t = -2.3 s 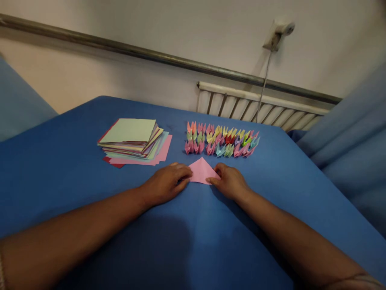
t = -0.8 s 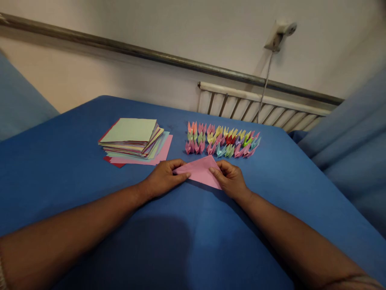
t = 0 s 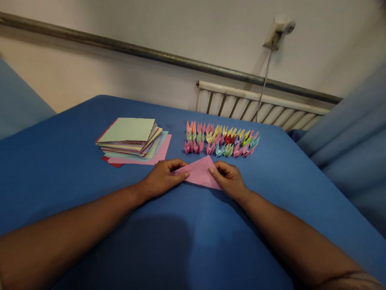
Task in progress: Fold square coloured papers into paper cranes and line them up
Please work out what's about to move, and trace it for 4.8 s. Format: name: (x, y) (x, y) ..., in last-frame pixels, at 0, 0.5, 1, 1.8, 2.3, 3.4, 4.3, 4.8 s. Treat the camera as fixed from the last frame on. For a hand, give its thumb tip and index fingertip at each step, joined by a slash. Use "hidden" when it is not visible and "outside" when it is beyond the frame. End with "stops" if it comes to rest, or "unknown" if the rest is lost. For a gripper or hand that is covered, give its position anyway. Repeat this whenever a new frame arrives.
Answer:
pink origami paper: (201, 172) (194, 165) (193, 165) (190, 167) (191, 165) (194, 160) (191, 167) (193, 166)
left hand: (191, 174)/(191, 173) (183, 169)/(185, 164) (181, 170)/(184, 163) (194, 219)/(191, 184) (195, 211)/(194, 176) (193, 199)/(195, 168) (189, 198)/(186, 167) (184, 179)/(185, 157)
right hand: (209, 170)/(213, 177) (196, 192)/(190, 174) (190, 202)/(190, 175) (194, 196)/(191, 179) (194, 195)/(191, 178) (179, 190)/(187, 163) (186, 184)/(198, 161) (203, 176)/(206, 169)

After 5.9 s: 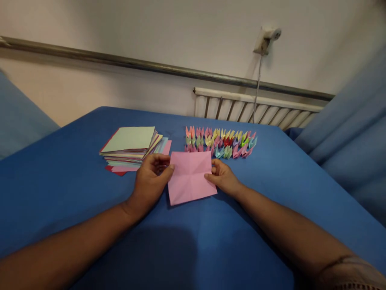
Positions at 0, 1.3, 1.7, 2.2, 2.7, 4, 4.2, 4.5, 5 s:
pink origami paper: (191, 176) (197, 175) (193, 172) (193, 172) (194, 172) (197, 170) (198, 171) (200, 169) (196, 177)
left hand: (175, 166)/(168, 160) (184, 184)/(188, 171) (181, 176)/(179, 156) (194, 208)/(196, 179) (193, 210)/(197, 177) (191, 183)/(198, 179) (191, 181)/(196, 180) (191, 180)/(196, 178) (188, 178)/(196, 177)
right hand: (203, 177)/(206, 167) (211, 196)/(201, 173) (208, 175)/(209, 168) (193, 201)/(194, 174) (193, 198)/(198, 171) (206, 172)/(208, 161) (208, 173)/(212, 159) (208, 173)/(210, 161) (205, 184)/(198, 172)

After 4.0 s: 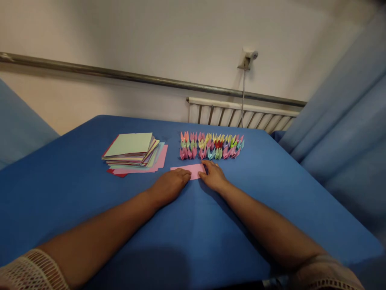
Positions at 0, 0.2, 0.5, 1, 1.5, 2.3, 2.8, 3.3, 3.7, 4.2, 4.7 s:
pink origami paper: (191, 171) (192, 171) (194, 170) (190, 175) (187, 187) (185, 179) (187, 173) stops
left hand: (186, 182)/(192, 179) (186, 180)/(191, 179) (186, 179)/(190, 178) (183, 177)/(190, 176) (172, 189)/(180, 188) (169, 188)/(181, 178) (176, 178)/(171, 182) (187, 199)/(192, 179) (185, 201)/(183, 175) (185, 203)/(182, 182) (179, 179)/(180, 169)
right hand: (199, 172)/(201, 162) (201, 173)/(205, 161) (201, 173)/(202, 162) (198, 180)/(192, 170) (196, 183)/(192, 167) (201, 191)/(189, 176) (198, 176)/(199, 175) (186, 192)/(187, 172) (187, 194)/(195, 171) (192, 197)/(196, 184) (195, 176)/(199, 165)

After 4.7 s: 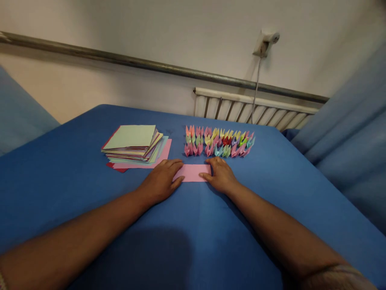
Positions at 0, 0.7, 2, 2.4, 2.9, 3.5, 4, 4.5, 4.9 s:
pink origami paper: (193, 172) (193, 172) (196, 162) (195, 167) (199, 172) (198, 170) (198, 174) (194, 174) (195, 175)
left hand: (183, 177)/(185, 165) (187, 175)/(185, 164) (186, 164)/(185, 167) (191, 171)/(189, 171) (195, 176)/(195, 172) (192, 175)/(188, 176) (194, 173)/(188, 171) (188, 169)/(188, 160) (193, 191)/(200, 173)
right hand: (200, 174)/(205, 162) (202, 176)/(202, 166) (206, 168)/(204, 165) (202, 171)/(200, 172) (197, 177)/(196, 179) (196, 196)/(189, 176) (195, 183)/(193, 179) (199, 175)/(200, 173) (198, 176)/(200, 173)

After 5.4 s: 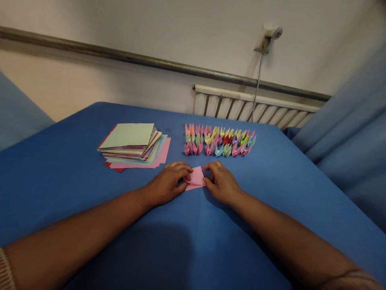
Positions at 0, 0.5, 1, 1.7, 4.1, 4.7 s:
left hand: (187, 184)/(191, 184) (189, 180)/(185, 182) (188, 183)/(197, 182) (193, 190)/(198, 186) unknown
right hand: (206, 181)/(203, 171) (202, 182)/(204, 184) (203, 184)/(198, 186) (204, 181)/(197, 177) (199, 180)/(195, 167) (202, 181)/(202, 179)

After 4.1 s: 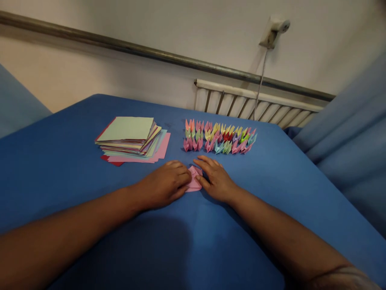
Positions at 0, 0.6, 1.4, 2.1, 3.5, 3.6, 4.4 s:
pink origami paper: (194, 180) (192, 182) (190, 180) (189, 176) (190, 168) stops
right hand: (197, 177)/(194, 163) (201, 177)/(200, 176) (196, 182)/(192, 180) (197, 186)/(192, 178) (193, 179)/(194, 178) (194, 176)/(195, 177) (198, 178)/(195, 178)

